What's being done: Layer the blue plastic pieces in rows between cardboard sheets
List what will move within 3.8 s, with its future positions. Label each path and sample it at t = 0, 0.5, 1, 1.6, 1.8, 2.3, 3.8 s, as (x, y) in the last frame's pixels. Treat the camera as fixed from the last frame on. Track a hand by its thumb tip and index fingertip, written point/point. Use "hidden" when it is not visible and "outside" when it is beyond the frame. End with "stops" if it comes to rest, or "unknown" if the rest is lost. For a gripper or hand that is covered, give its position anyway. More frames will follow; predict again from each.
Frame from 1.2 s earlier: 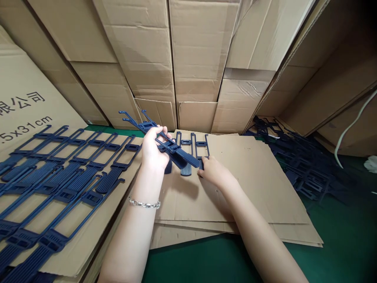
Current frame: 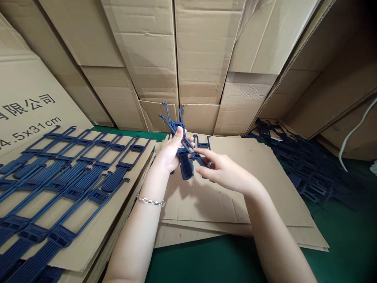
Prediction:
blue plastic piece: (188, 147) (217, 162) (245, 153) (223, 157) (222, 157) (220, 154) (220, 154)
blue plastic piece: (181, 145) (175, 137) (152, 119) (159, 133) (165, 137) (186, 145) (234, 155)
left hand: (180, 125)/(188, 132) (184, 154)/(178, 147) (169, 126)/(162, 115) (164, 123)/(169, 118) (171, 127)/(176, 122) (190, 131)/(194, 135) (231, 192)/(224, 191)
right hand: (199, 169)/(191, 153) (245, 172)/(232, 156) (250, 166)/(251, 157) (226, 173)/(227, 166) (222, 171)/(224, 163) (209, 156)/(207, 147) (243, 158)/(246, 150)

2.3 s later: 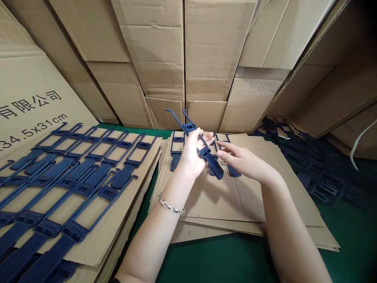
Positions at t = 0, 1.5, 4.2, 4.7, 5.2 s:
blue plastic piece: (197, 142) (243, 152) (249, 151) stops
blue plastic piece: hidden hidden (365, 150) (364, 138) (320, 139)
bunch of blue plastic pieces: hidden hidden (324, 151) (322, 155) (297, 165)
left hand: (200, 128)/(203, 132) (242, 190)/(234, 189) (261, 214)/(239, 209) (260, 208)/(241, 209) (259, 204)/(245, 207)
right hand: (218, 153)/(215, 145) (251, 156)/(254, 148) (339, 149)/(369, 143) (341, 144)/outside unknown

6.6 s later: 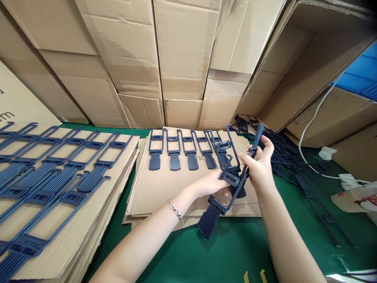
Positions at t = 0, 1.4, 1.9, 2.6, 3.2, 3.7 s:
blue plastic piece: (252, 152) hidden (246, 149) (237, 148) (231, 147) (229, 143)
bunch of blue plastic pieces: (227, 182) (236, 204) (237, 206) (236, 206) (236, 207) (227, 180)
left hand: (237, 182)/(237, 177) (233, 213)/(227, 204) (231, 213)/(227, 205) (230, 213)/(227, 207) (231, 213)/(228, 207) (232, 178)/(232, 175)

